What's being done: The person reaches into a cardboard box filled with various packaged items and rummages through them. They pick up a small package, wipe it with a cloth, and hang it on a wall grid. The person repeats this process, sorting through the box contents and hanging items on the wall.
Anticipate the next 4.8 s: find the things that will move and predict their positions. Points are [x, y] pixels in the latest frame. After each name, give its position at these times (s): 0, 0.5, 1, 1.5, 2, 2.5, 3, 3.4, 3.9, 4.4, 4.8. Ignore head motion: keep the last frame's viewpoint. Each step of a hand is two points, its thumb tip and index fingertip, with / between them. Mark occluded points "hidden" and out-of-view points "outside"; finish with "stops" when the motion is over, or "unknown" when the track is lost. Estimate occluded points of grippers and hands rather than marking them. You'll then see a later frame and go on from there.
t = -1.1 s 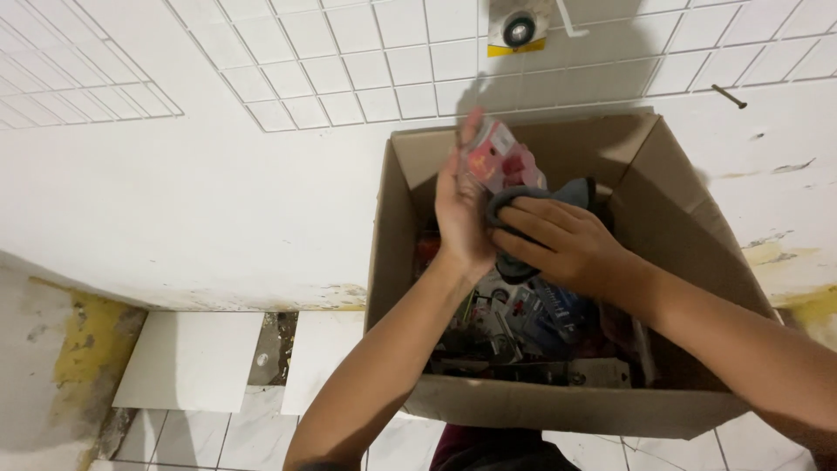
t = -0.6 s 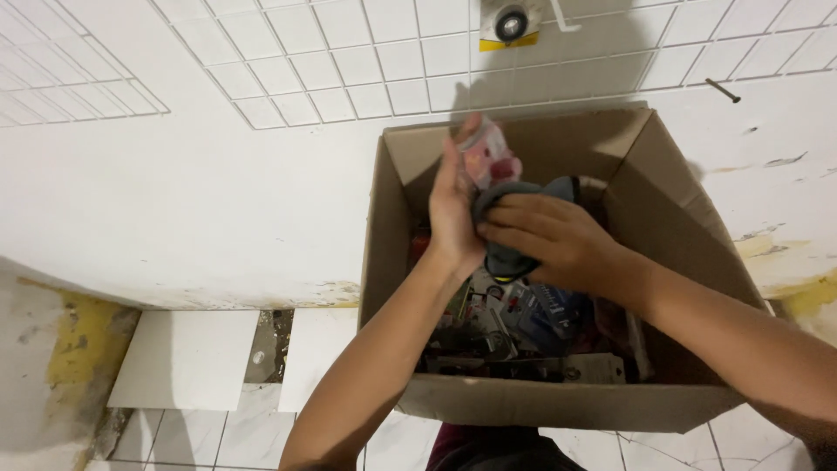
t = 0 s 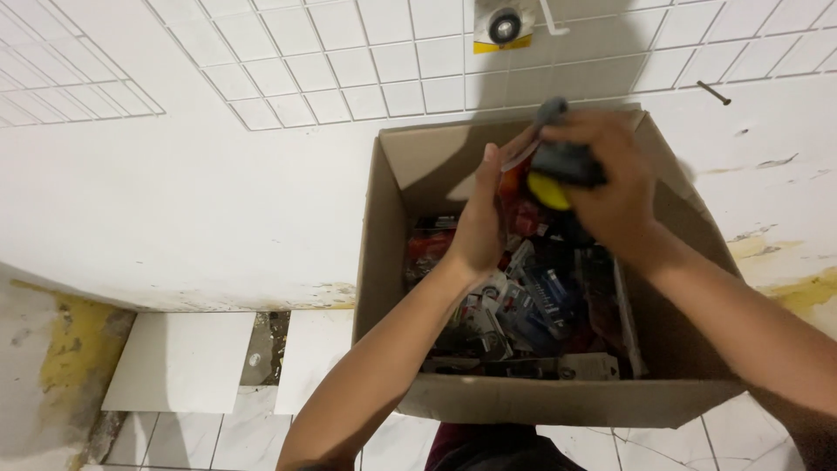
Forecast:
red and clear blister package: [519, 190] [514, 187] [515, 176] [513, 181] [511, 184] [518, 174] [511, 185] [495, 191] [495, 182] [501, 182] [512, 180]
gray and yellow cloth: [560, 164] [541, 193] [529, 214] [529, 220] [523, 222] [532, 196] [539, 182] [558, 194] [534, 196] [522, 232] [523, 224]
left hand: [492, 149]/[546, 122] [496, 148]/[552, 136] [481, 133]/[531, 128] [474, 122]/[527, 138] [472, 126]/[532, 141] [496, 118]/[531, 136] [492, 145]/[527, 185] [455, 130]/[490, 147] [479, 133]/[509, 120] [460, 117]/[513, 119] [487, 132]/[543, 135]
right hand: [541, 162]/[547, 128] [515, 229]/[522, 173] [516, 258]/[514, 212] [496, 279]/[493, 244] [491, 272]/[494, 237] [513, 227]/[503, 191] [527, 195]/[519, 159] [539, 183]/[537, 135] [537, 192]/[534, 145] [529, 306]/[483, 242] [529, 287]/[490, 232]

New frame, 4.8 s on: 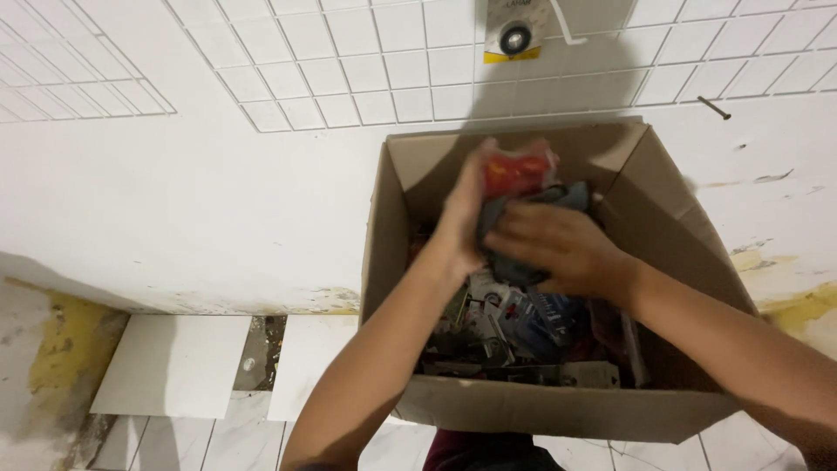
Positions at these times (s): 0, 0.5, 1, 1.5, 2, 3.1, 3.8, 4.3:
red and clear blister package: [513, 191] [492, 180] [503, 198] [505, 196] [510, 199] [508, 214] [507, 203] [507, 207]
gray and yellow cloth: [523, 233] [518, 223] [538, 206] [540, 216] [519, 257] [537, 216] [516, 248] [540, 211]
left hand: [489, 144]/[543, 149] [456, 123]/[513, 137] [499, 137]/[543, 166] [495, 129]/[542, 166] [489, 127]/[523, 157] [517, 165]/[536, 183] [486, 149]/[516, 173] [507, 157]/[538, 186]
right hand: [528, 294]/[491, 240] [532, 267]/[496, 221] [549, 234]/[515, 184] [539, 249]/[516, 198] [530, 311]/[488, 262] [534, 240]/[522, 196] [532, 295]/[496, 251] [539, 229]/[526, 196]

